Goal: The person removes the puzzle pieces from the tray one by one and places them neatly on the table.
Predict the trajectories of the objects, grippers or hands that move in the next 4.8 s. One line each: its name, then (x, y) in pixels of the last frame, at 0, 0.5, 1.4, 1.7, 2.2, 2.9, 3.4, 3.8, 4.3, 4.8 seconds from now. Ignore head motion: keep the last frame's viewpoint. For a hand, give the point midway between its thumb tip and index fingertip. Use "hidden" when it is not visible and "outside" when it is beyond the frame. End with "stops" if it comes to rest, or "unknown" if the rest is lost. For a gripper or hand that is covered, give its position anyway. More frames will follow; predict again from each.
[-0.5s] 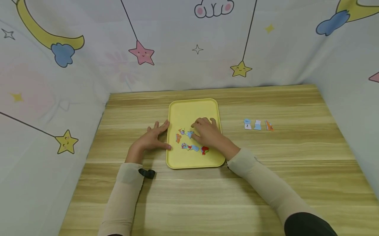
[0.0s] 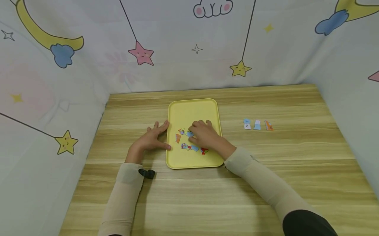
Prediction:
yellow and blue cartoon puzzle piece: (186, 133) (186, 133) (188, 133) (190, 133) (194, 133) (199, 130) (205, 128) (208, 126) (213, 125) (221, 124)
right hand: (185, 134) (186, 137) (189, 138) (191, 137) (195, 136) (200, 134) (206, 132) (208, 131) (213, 129) (220, 128)

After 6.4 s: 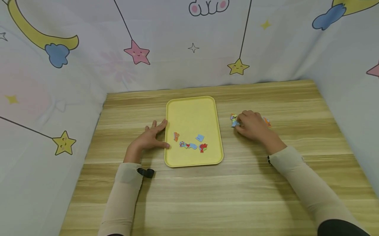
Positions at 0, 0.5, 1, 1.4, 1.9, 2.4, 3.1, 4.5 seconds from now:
right hand: (233, 124) (236, 123) (233, 122) (223, 123) (214, 126) (204, 129) (194, 136) (195, 139)

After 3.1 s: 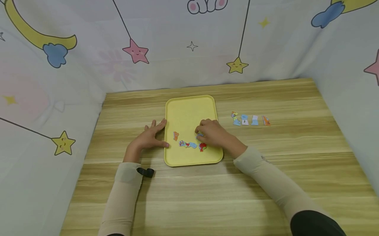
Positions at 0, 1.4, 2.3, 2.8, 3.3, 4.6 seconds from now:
small blue square puzzle piece: (200, 136) (200, 136) (204, 134) (208, 133) (214, 133) (227, 133)
right hand: (194, 135) (195, 138) (198, 135) (203, 132) (208, 133) (221, 134)

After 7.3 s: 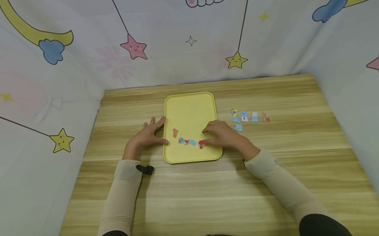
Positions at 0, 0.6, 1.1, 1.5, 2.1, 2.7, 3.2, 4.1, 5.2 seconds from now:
red puzzle piece: (202, 144) (202, 144) (202, 144) (203, 145) (204, 145) (203, 145) (203, 143) (205, 142) (211, 138)
right hand: (200, 138) (198, 145) (199, 144) (198, 145) (199, 147) (198, 146) (198, 144) (200, 143) (206, 140)

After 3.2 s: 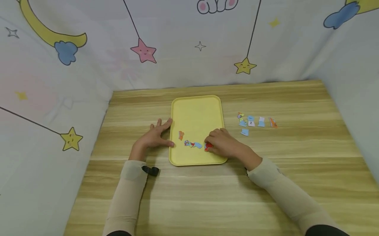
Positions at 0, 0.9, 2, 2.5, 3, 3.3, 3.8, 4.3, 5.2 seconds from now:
red puzzle piece: (208, 146) (211, 145) (217, 142) (221, 140) (229, 138) (235, 136) (245, 134) (253, 133) (258, 133)
right hand: (203, 147) (206, 146) (212, 143) (217, 140) (223, 138) (229, 137) (239, 135) (245, 133) (251, 133)

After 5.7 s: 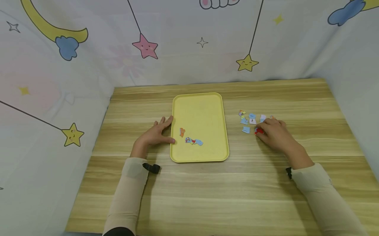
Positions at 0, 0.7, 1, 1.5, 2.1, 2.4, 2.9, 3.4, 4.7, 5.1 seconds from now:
right hand: (251, 131) (238, 130) (229, 132) (220, 134) (208, 137) (203, 138) (197, 140) (192, 142) stops

